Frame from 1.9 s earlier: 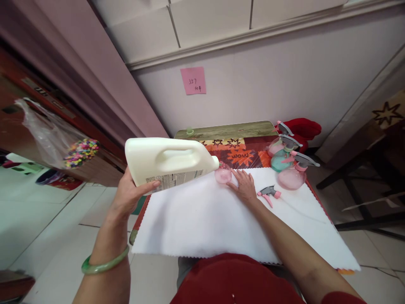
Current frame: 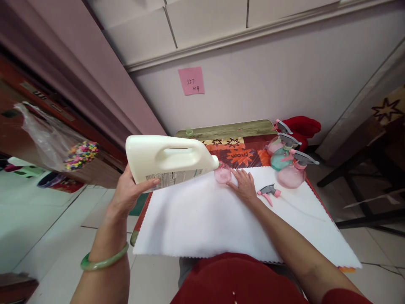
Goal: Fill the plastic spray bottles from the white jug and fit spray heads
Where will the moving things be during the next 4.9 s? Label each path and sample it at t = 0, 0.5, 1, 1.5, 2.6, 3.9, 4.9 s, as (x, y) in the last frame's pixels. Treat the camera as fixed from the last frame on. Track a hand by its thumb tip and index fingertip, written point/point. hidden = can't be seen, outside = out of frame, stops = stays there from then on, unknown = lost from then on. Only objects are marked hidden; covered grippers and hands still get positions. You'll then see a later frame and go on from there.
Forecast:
white plastic jug with green spout: (168, 160) (168, 158) (169, 157) (170, 155) (171, 151) (174, 141) (188, 128)

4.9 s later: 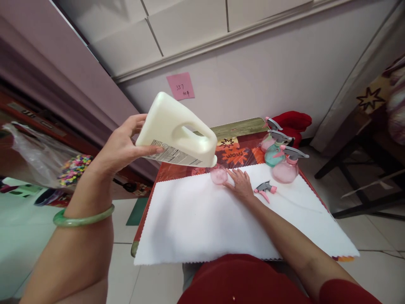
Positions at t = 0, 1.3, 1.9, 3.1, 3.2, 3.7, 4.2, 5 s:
white plastic jug with green spout: (176, 135) (208, 120) (213, 121) (166, 184) (171, 182) (182, 191) (178, 199) (170, 181)
left hand: (164, 151)/(155, 119) (193, 136)/(190, 96) (197, 124)/(189, 93) (155, 208)/(157, 199) (164, 209)/(165, 198) (160, 215)/(149, 206) (170, 219)/(171, 219) (180, 193)/(177, 192)
right hand: (224, 183)/(227, 170) (225, 183)/(228, 170) (225, 183)/(228, 170) (213, 197)/(222, 174) (197, 207)/(206, 179) (185, 213)/(192, 187) (201, 200)/(201, 187) (272, 192)/(271, 184)

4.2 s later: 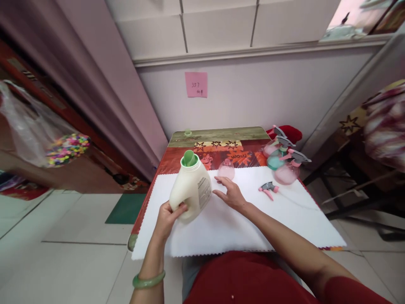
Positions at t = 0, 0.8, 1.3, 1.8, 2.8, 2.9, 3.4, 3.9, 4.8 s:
white plastic jug with green spout: (191, 188) (183, 170) (180, 171) stops
translucent pink spray bottle: (226, 171) (226, 171) (226, 171) (227, 170) (241, 197) (240, 197) (241, 198) (242, 199) (236, 189)
grey and pink spray head: (268, 188) (269, 186) (270, 184) (307, 172) (262, 158) (262, 154) (258, 154) (258, 150) (268, 154)
left hand: (187, 206)/(184, 207) (196, 182)/(190, 182) (222, 199)/(208, 186) (236, 178)/(222, 166) (236, 198)/(242, 187) (227, 191)/(248, 192) (224, 184)/(257, 196) (227, 181)/(261, 197) (250, 197)/(221, 177)
right hand: (213, 192)/(213, 179) (276, 190)/(274, 184) (275, 187)/(277, 185) (298, 174)/(295, 175) (260, 160)/(252, 164) (260, 156)/(250, 163) (255, 156)/(249, 160) (258, 153)/(251, 159) (251, 152)/(245, 162)

